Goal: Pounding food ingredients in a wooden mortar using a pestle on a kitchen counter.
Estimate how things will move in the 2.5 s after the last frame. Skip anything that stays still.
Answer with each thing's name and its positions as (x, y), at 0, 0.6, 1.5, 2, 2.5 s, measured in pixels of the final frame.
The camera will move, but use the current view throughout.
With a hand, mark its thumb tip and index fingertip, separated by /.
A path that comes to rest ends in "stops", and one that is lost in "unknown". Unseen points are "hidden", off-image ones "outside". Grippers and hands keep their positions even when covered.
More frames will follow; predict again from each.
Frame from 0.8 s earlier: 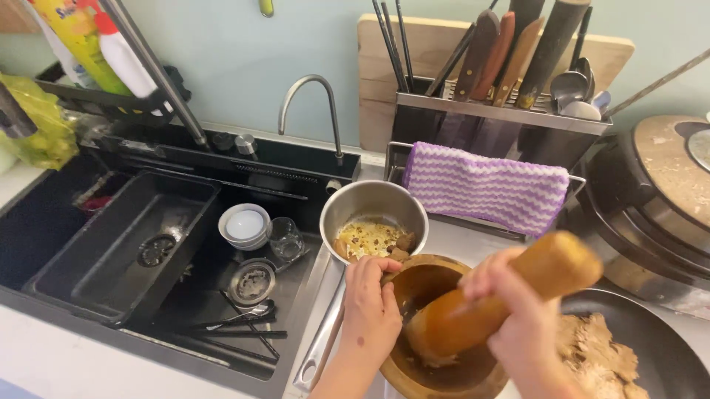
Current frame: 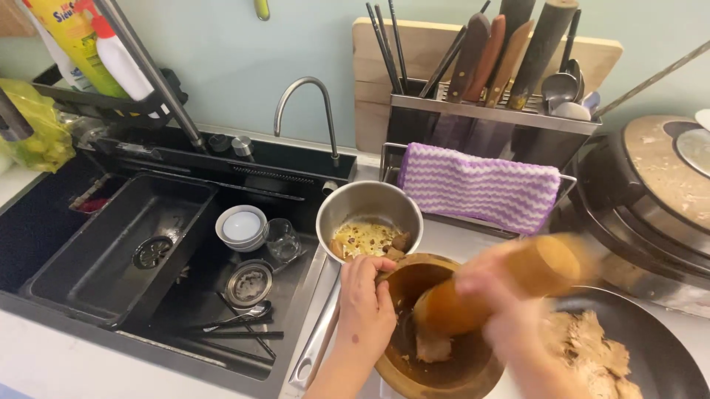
wooden pestle: (501, 286) (543, 284) (576, 277) (577, 279) (562, 272)
right hand: (471, 281)/(476, 286) (532, 272)/(528, 275) (620, 251)/(592, 272) (600, 249)/(587, 271) (562, 250)/(556, 263)

